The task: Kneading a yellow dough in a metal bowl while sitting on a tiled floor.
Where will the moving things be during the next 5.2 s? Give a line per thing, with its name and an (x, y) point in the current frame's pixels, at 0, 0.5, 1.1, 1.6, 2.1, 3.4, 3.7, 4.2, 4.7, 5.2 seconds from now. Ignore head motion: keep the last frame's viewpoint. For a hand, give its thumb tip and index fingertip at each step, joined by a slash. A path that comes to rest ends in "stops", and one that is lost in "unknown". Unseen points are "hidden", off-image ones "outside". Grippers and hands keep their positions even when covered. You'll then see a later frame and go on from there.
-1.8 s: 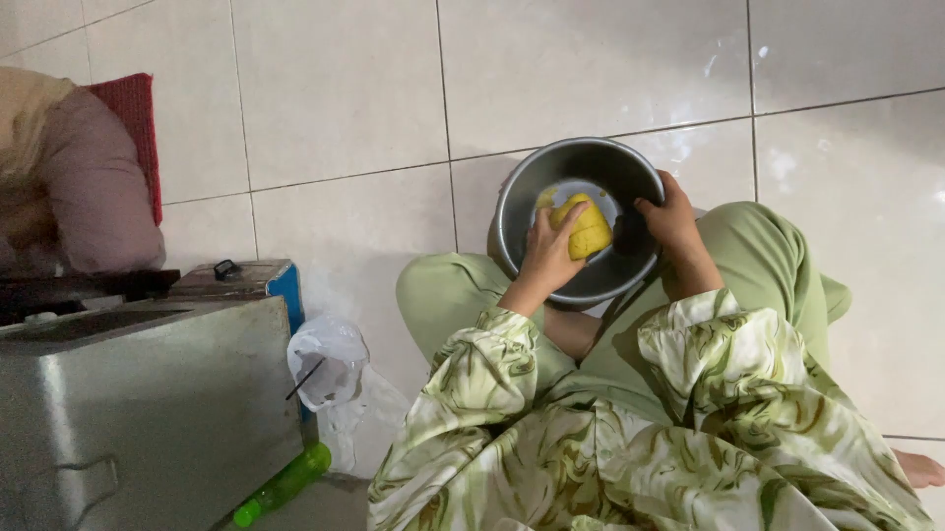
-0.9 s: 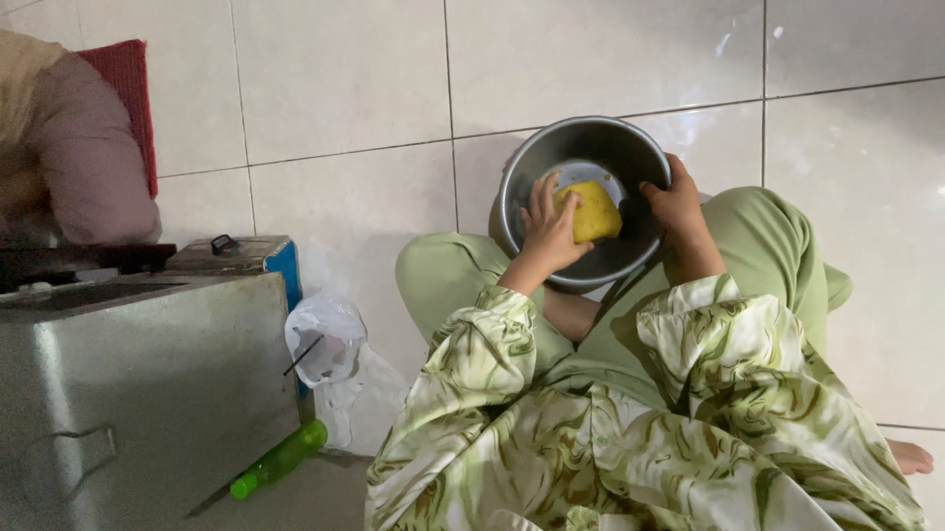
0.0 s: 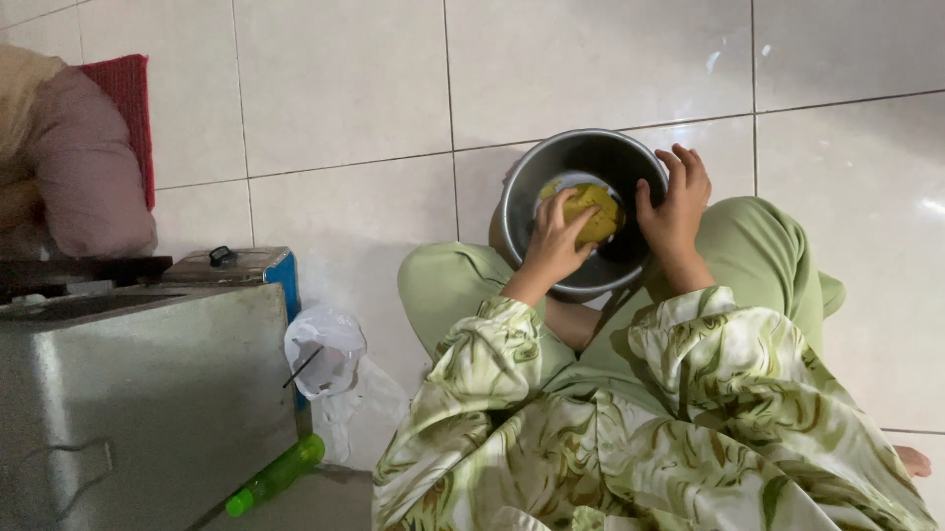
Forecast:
yellow dough: (588, 214) (581, 207) (563, 198) (583, 220) (589, 229) (570, 236) (575, 228) (581, 231) (596, 193) (573, 231)
left hand: (593, 243)/(596, 208) (514, 202)/(508, 171) (511, 197)/(505, 168) (513, 200)/(507, 171) (519, 212)/(514, 175) (529, 205)/(529, 172) (525, 203)/(520, 172) (529, 201)/(522, 166) (520, 211)/(517, 166) (519, 213)/(520, 165)
right hand: (639, 184)/(657, 150) (567, 231)/(561, 196) (550, 233)/(531, 199) (580, 253)/(576, 197) (571, 255)/(576, 221) (563, 264)/(557, 240) (568, 245)/(568, 213) (572, 258)/(574, 217) (586, 196)/(606, 158) (570, 258)/(569, 215)

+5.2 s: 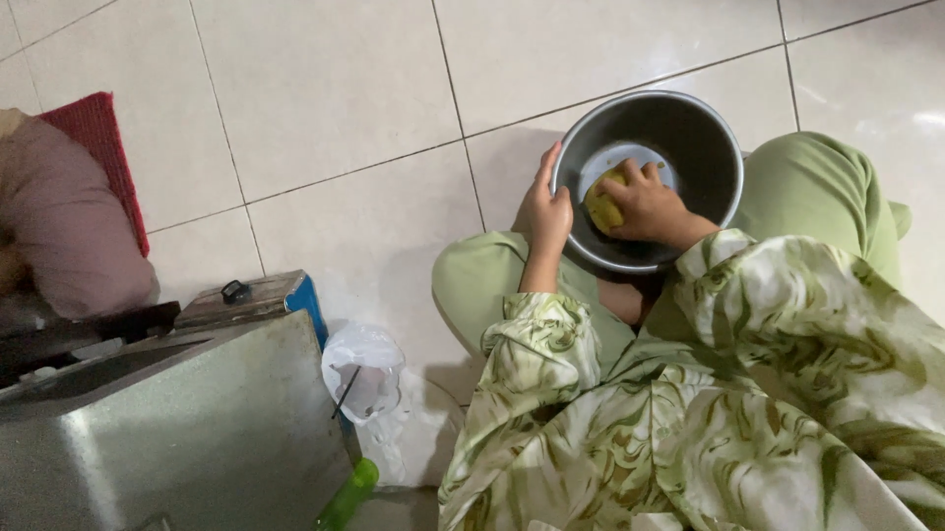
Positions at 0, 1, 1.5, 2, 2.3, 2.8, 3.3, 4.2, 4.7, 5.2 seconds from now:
yellow dough: (614, 202) (625, 178) (591, 191) (606, 179) (603, 171) (615, 195) (623, 201) (621, 195) (625, 183) (617, 189)
right hand: (615, 232)/(608, 186) (625, 216)/(625, 181) (573, 206)/(588, 154) (606, 219)/(601, 156) (602, 209)/(593, 151) (611, 233)/(605, 168) (625, 228)/(620, 169) (625, 232)/(615, 179) (629, 222)/(624, 161) (616, 215)/(604, 167)

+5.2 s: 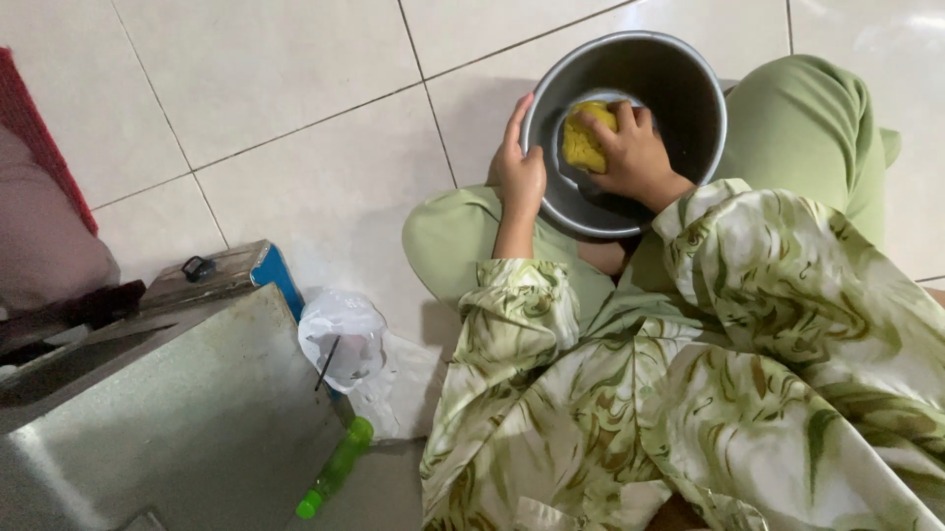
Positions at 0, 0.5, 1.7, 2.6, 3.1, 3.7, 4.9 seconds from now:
yellow dough: (594, 137) (600, 128) (607, 141) (596, 144) (614, 154) (614, 153) (605, 138)
left hand: (531, 163)/(530, 98) (536, 155)/(531, 93) (537, 163)/(536, 104) (545, 151)/(541, 97) (610, 199)/(657, 140) (611, 187)/(626, 126) (615, 166)/(608, 103)
right hand: (593, 165)/(578, 113) (600, 165)/(605, 99) (610, 161)/(613, 99) (595, 179)/(587, 118) (696, 74)/(707, 36) (696, 73)/(691, 38) (681, 68)/(685, 32)

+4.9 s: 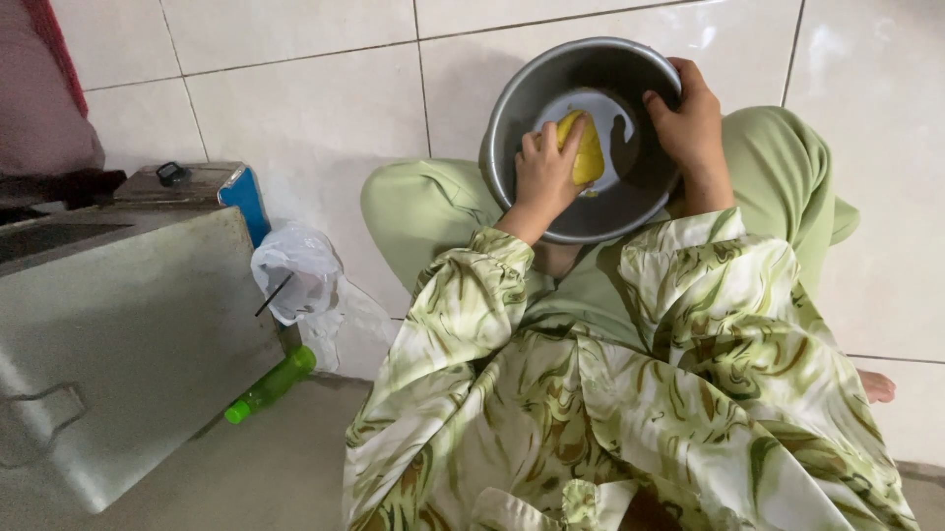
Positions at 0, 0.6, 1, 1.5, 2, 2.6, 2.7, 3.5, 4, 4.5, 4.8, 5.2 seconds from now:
yellow dough: (576, 149) (603, 136) (621, 131) (587, 149) (598, 130) (568, 161) (559, 160) (584, 156) (579, 157) (560, 160) (561, 150) (556, 167)
metal bowl: (586, 140) (585, 140) (586, 142) (590, 141) (586, 143) (589, 147) (589, 147) (589, 147) (589, 147) (570, 166) stops
left hand: (581, 178)/(583, 116) (614, 181)/(602, 94) (624, 155)/(629, 88) (576, 186)/(600, 121) (616, 164)/(608, 116) (549, 203)/(557, 123) (548, 200)/(554, 124) (558, 195)/(572, 125) (563, 183)/(576, 119) (497, 143)/(485, 95) (491, 148)/(485, 101) (488, 151)/(484, 103)
right hand: (654, 100)/(666, 65) (656, 101)/(667, 67) (658, 98)/(667, 69) (657, 99)/(664, 71) (656, 102)/(665, 77) (573, 145)/(576, 126) (555, 147)/(558, 122) (571, 200)/(588, 117) (570, 192)/(589, 122) (561, 200)/(551, 132) (556, 184)/(581, 114) (549, 203)/(532, 153)

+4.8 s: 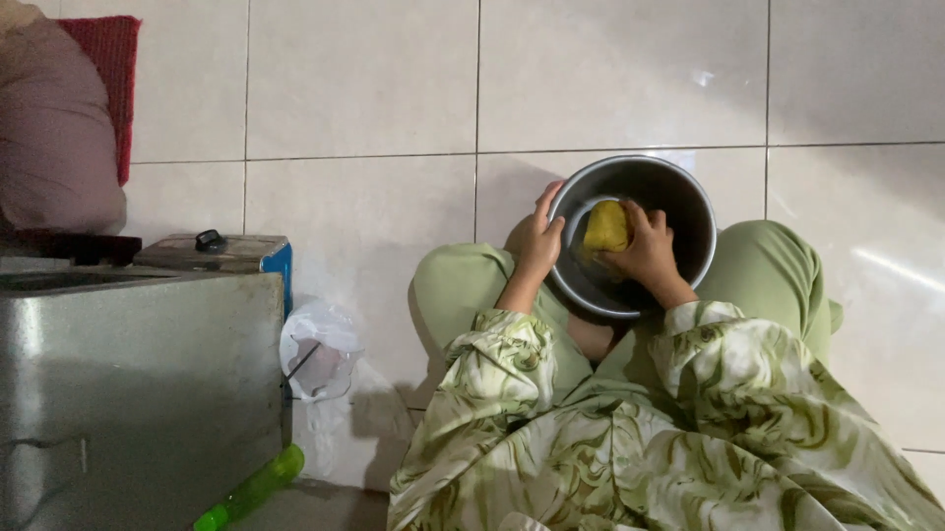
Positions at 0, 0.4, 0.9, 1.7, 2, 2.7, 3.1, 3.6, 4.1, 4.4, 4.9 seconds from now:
yellow dough: (607, 230) (599, 246) (607, 232) (610, 238) (599, 235) (587, 245) (597, 208) (602, 245) (615, 222) (617, 230) (621, 226)
left hand: (563, 216)/(563, 178) (558, 220)/(558, 182) (555, 213)/(557, 175) (559, 217)/(560, 177) (563, 214)/(564, 174) (558, 216)/(561, 174) (554, 220)/(557, 175) (560, 216)/(559, 170) (594, 230)/(599, 185) (597, 261)/(619, 196) (596, 244)/(615, 201)
right hand: (601, 259)/(626, 202) (589, 278)/(579, 232) (603, 263)/(633, 198) (608, 267)/(605, 200) (598, 275)/(599, 212) (581, 271)/(571, 234) (585, 230)/(592, 188) (592, 271)/(597, 233) (618, 257)/(628, 180) (614, 264)/(624, 197) (625, 257)/(631, 201)

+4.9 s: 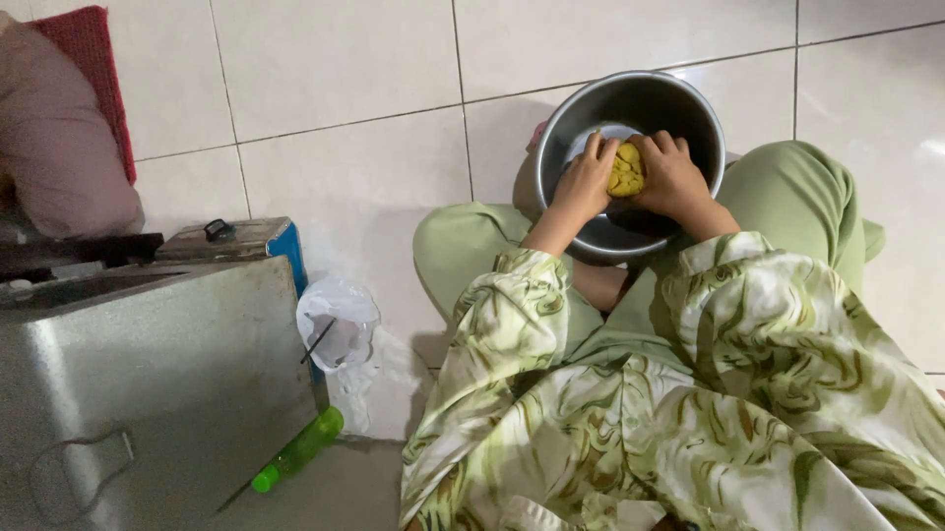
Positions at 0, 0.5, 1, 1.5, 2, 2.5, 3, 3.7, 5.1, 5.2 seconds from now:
yellow dough: (625, 170) (612, 179) (617, 182) (611, 198) (620, 191) (621, 189) (626, 170) (635, 189) (619, 179) (632, 175)
left hand: (600, 192)/(615, 142) (599, 206)/(606, 147) (595, 203)/(611, 154) (607, 234)/(611, 173) (602, 219)/(610, 174) (606, 215)/(614, 157) (598, 191)/(640, 139) (636, 220)/(643, 165) (616, 204)/(652, 152) (624, 203)/(653, 146)
right hand: (631, 204)/(633, 141) (610, 217)/(616, 134) (635, 212)/(625, 155) (613, 228)/(617, 169) (609, 232)/(618, 158) (617, 229)/(622, 159) (677, 146)/(694, 109) (678, 142)/(688, 115) stops

